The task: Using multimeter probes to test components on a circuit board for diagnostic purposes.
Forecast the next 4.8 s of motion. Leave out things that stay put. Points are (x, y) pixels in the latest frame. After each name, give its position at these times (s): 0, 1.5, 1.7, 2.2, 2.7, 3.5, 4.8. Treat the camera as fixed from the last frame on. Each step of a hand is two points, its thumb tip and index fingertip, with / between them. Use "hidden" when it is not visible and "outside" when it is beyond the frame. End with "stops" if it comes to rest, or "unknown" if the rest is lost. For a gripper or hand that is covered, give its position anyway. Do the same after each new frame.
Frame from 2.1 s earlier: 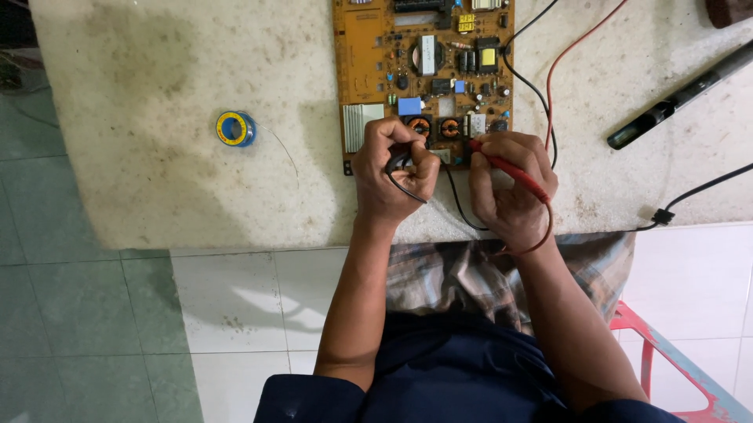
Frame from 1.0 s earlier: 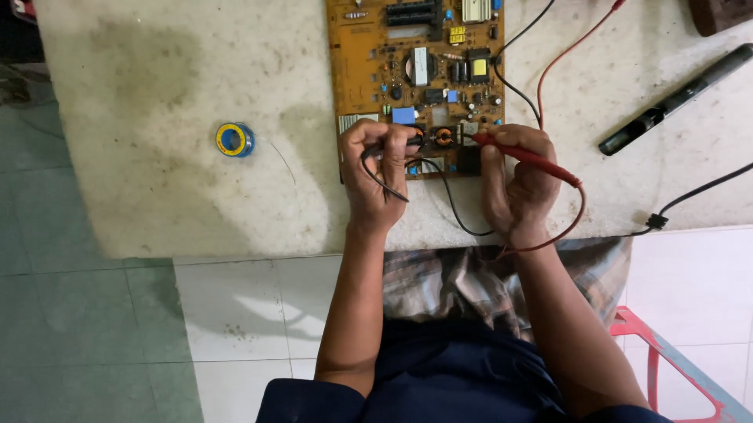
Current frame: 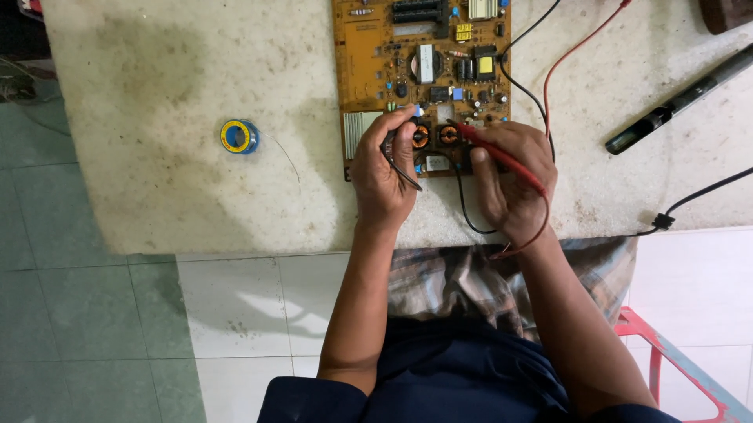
red multimeter probe: (500, 156) (487, 149) stops
left hand: (408, 131)/(400, 114) (413, 129)/(410, 115) (414, 131)/(412, 118) (416, 133)/(420, 128) stops

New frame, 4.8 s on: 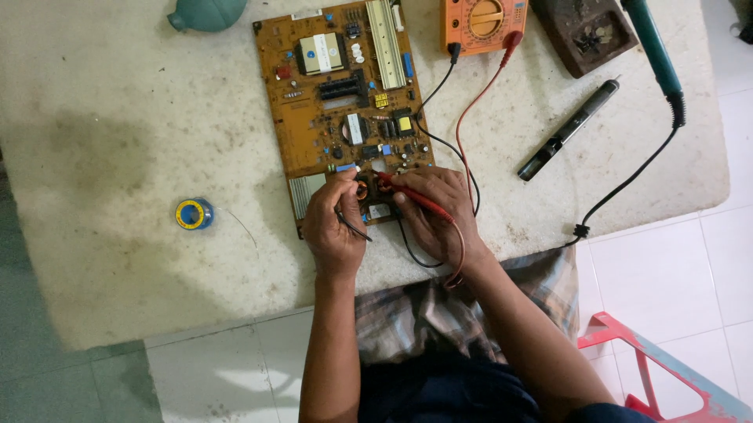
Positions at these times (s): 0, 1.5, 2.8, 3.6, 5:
red multimeter probe: (415, 195) (415, 196) (414, 195) (414, 195) (445, 187)
right hand: (398, 197)/(392, 180) (397, 197)/(393, 179) (398, 197)/(393, 179) (397, 197)/(392, 179) (419, 183)/(415, 168)

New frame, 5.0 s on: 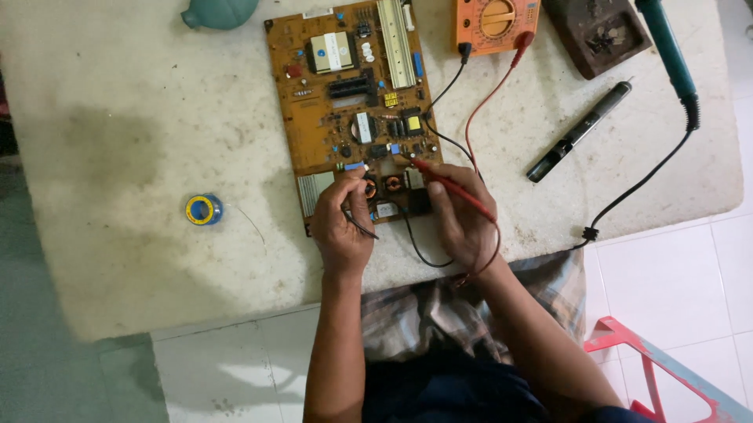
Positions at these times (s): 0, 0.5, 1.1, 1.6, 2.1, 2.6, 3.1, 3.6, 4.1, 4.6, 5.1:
red multimeter probe: (452, 187) (465, 140) (450, 134) stops
black multimeter probe: (351, 195) (345, 191) (345, 188) (344, 189) (346, 193) (365, 200) stops
left hand: (360, 189)/(357, 182) (363, 183)/(352, 174) (361, 183)/(348, 173) (360, 184)/(347, 172) (359, 186)/(352, 178) (371, 190)/(374, 186) stops
right hand: (426, 183)/(423, 167) (442, 133)/(446, 122) (428, 130)/(427, 120) (424, 131)/(422, 121) (422, 133)/(418, 123) (418, 135)/(417, 125) (424, 130)/(420, 122) (424, 131)/(421, 122) (423, 131)/(420, 123) (426, 131)/(423, 122) (426, 132)/(427, 124)

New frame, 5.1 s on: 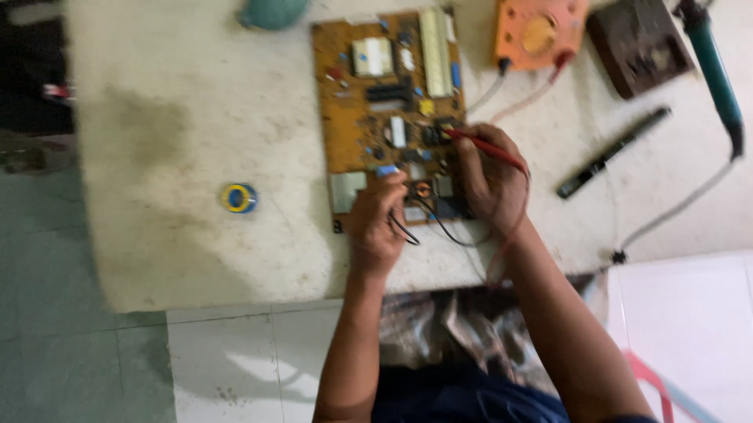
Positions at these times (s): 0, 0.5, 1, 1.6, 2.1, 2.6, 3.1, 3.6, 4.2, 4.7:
red multimeter probe: (485, 146) (486, 149) (486, 146) (487, 147) (487, 146) (484, 146) (484, 146) (470, 159) (451, 162) (453, 161)
right hand: (463, 140)/(464, 133) (461, 142)/(459, 133) (459, 140)/(459, 131) (462, 140)/(459, 130) (465, 142)/(461, 132) (462, 138)/(464, 130) (463, 140)/(463, 131) (448, 150)/(448, 140) (433, 155)/(433, 143) (435, 156)/(435, 141)

